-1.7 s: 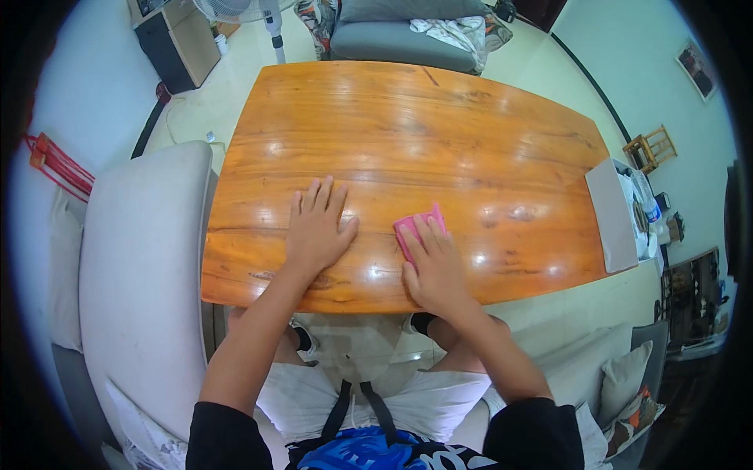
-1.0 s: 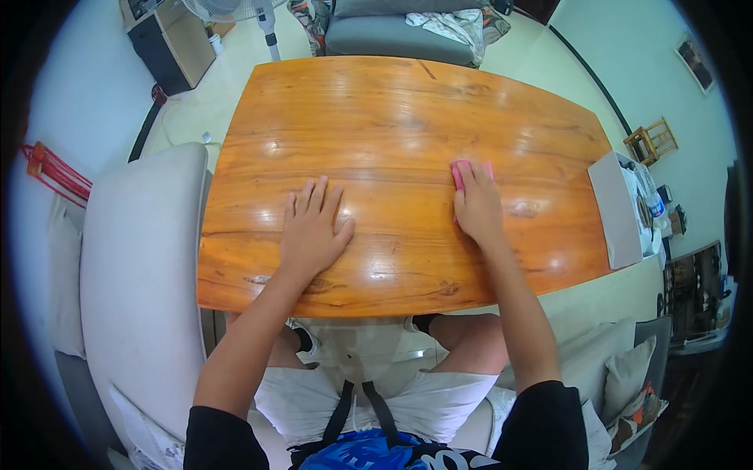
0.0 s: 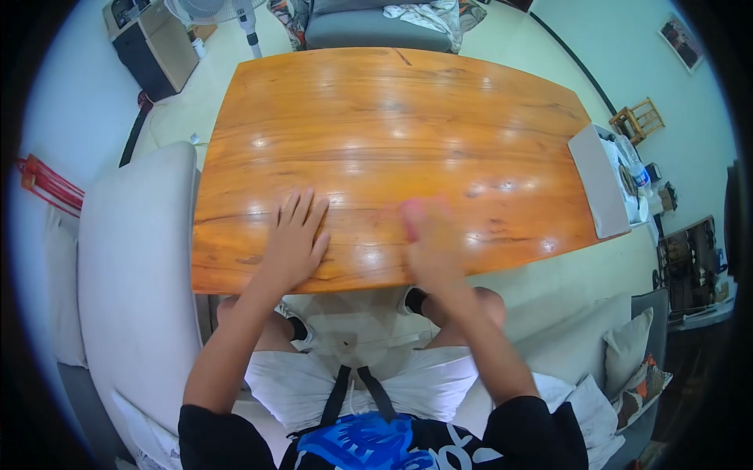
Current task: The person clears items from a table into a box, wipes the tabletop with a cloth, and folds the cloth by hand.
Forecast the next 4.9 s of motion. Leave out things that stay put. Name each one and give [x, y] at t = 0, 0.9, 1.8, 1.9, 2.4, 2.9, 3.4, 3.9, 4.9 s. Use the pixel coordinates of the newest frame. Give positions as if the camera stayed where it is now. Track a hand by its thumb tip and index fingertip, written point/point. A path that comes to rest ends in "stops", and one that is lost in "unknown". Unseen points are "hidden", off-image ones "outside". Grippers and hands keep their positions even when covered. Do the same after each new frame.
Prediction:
pink cloth: [425, 219] [440, 210] [351, 238] [391, 223] [381, 233] [374, 224] [368, 231] [361, 233] [355, 223]
left hand: [326, 235]/[323, 201] [319, 253]/[317, 216] [320, 250]/[314, 217] [320, 250]/[313, 217] [321, 248]/[313, 216] [321, 250]/[313, 216] [322, 253]/[313, 217] [320, 251]/[315, 220] [324, 238]/[316, 199]
right hand: [413, 244]/[409, 209] [414, 237]/[424, 200] [350, 276]/[343, 237] [379, 252]/[379, 212] [367, 260]/[368, 221] [360, 252]/[360, 214] [355, 260]/[352, 222] [350, 264]/[348, 227] [341, 247]/[341, 212]

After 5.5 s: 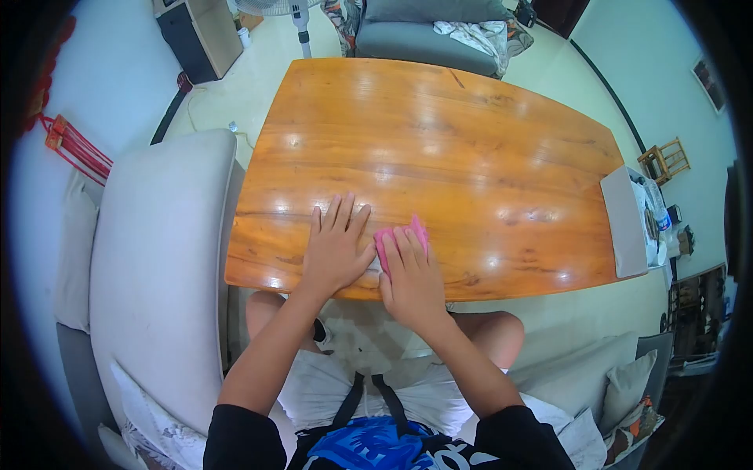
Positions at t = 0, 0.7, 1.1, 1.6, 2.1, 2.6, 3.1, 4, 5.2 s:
pink cloth: [401, 242] [404, 239] [405, 252] [400, 240] [356, 237] [351, 217] [353, 206] [362, 199] [362, 213]
left hand: [372, 245]/[364, 206] [372, 245]/[363, 206] [373, 247]/[364, 208] [351, 244]/[343, 207] [326, 235]/[317, 205] [320, 233]/[313, 204] stops
right hand: [384, 269]/[388, 234] [388, 257]/[390, 223] [390, 282]/[389, 249] [389, 266]/[385, 233] [349, 276]/[337, 247] [348, 238]/[338, 217] [348, 222]/[339, 203] [345, 224]/[341, 192] [372, 226]/[379, 201]

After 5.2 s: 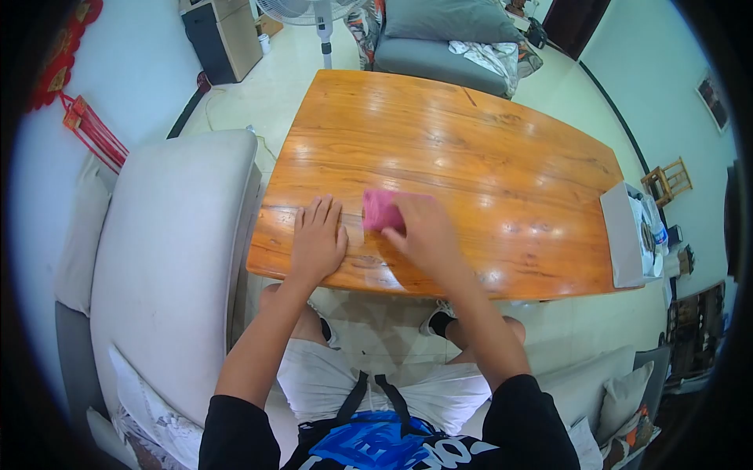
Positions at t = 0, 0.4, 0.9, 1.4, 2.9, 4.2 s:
pink cloth: [385, 210] [400, 221] [411, 199] [387, 214] [449, 268] [486, 220]
left hand: [341, 228]/[336, 204] [342, 229]/[336, 204] [342, 230]/[336, 203] [340, 230]/[333, 203] [383, 240]/[377, 209] [400, 243]/[397, 210]
right hand: [393, 222]/[400, 200] [370, 230]/[375, 203] [386, 198]/[395, 173] [359, 214]/[364, 190] [432, 268]/[438, 241] [475, 219]/[485, 200]

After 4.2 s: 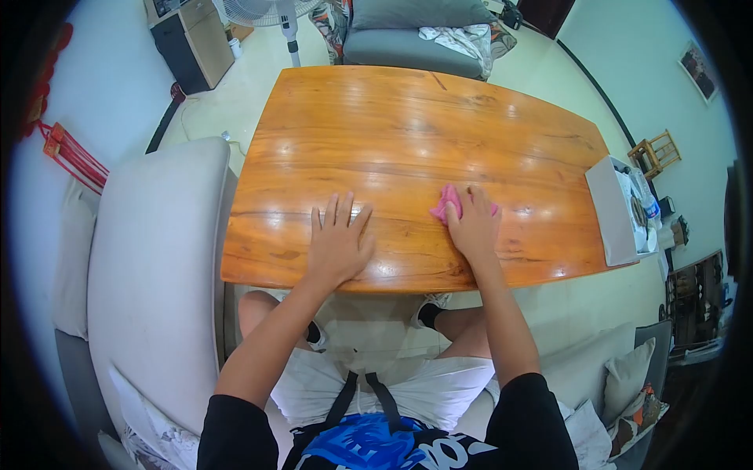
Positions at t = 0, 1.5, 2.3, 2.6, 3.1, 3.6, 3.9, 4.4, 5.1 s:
pink cloth: [461, 207] [456, 246] [442, 237] [441, 236] [441, 236] [442, 236] [442, 237] [442, 236] [448, 211]
left hand: [371, 239]/[366, 205] [380, 250]/[378, 214] [386, 244]/[382, 210] [387, 242]/[384, 205] unknown
right hand: [450, 207]/[459, 186] [441, 251]/[448, 223] [414, 240]/[426, 210] [414, 237]/[426, 208] unknown

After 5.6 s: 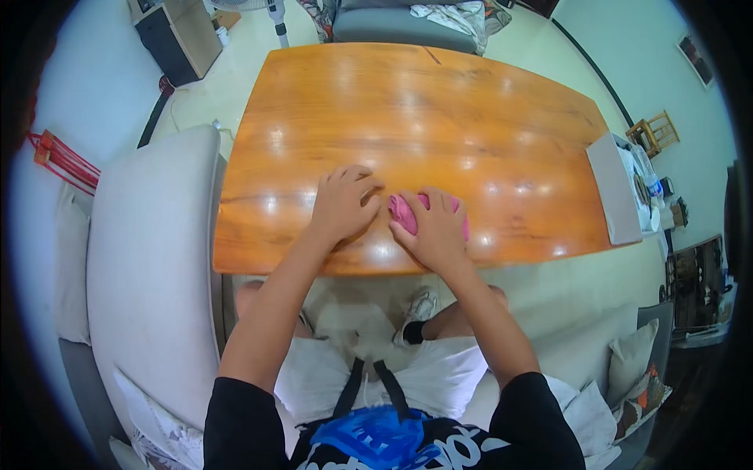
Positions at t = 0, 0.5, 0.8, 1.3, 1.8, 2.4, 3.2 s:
pink cloth: [425, 216] [403, 120] [377, 103] outside outside outside outside
left hand: [376, 206]/[378, 180] [337, 130]/[338, 90] [307, 128]/[313, 56] [203, 14]/outside [244, 21]/outside outside outside
right hand: [394, 224]/[405, 193] [393, 127]/[401, 101] [352, 112]/[377, 85] [231, 11]/[299, 6] outside outside outside

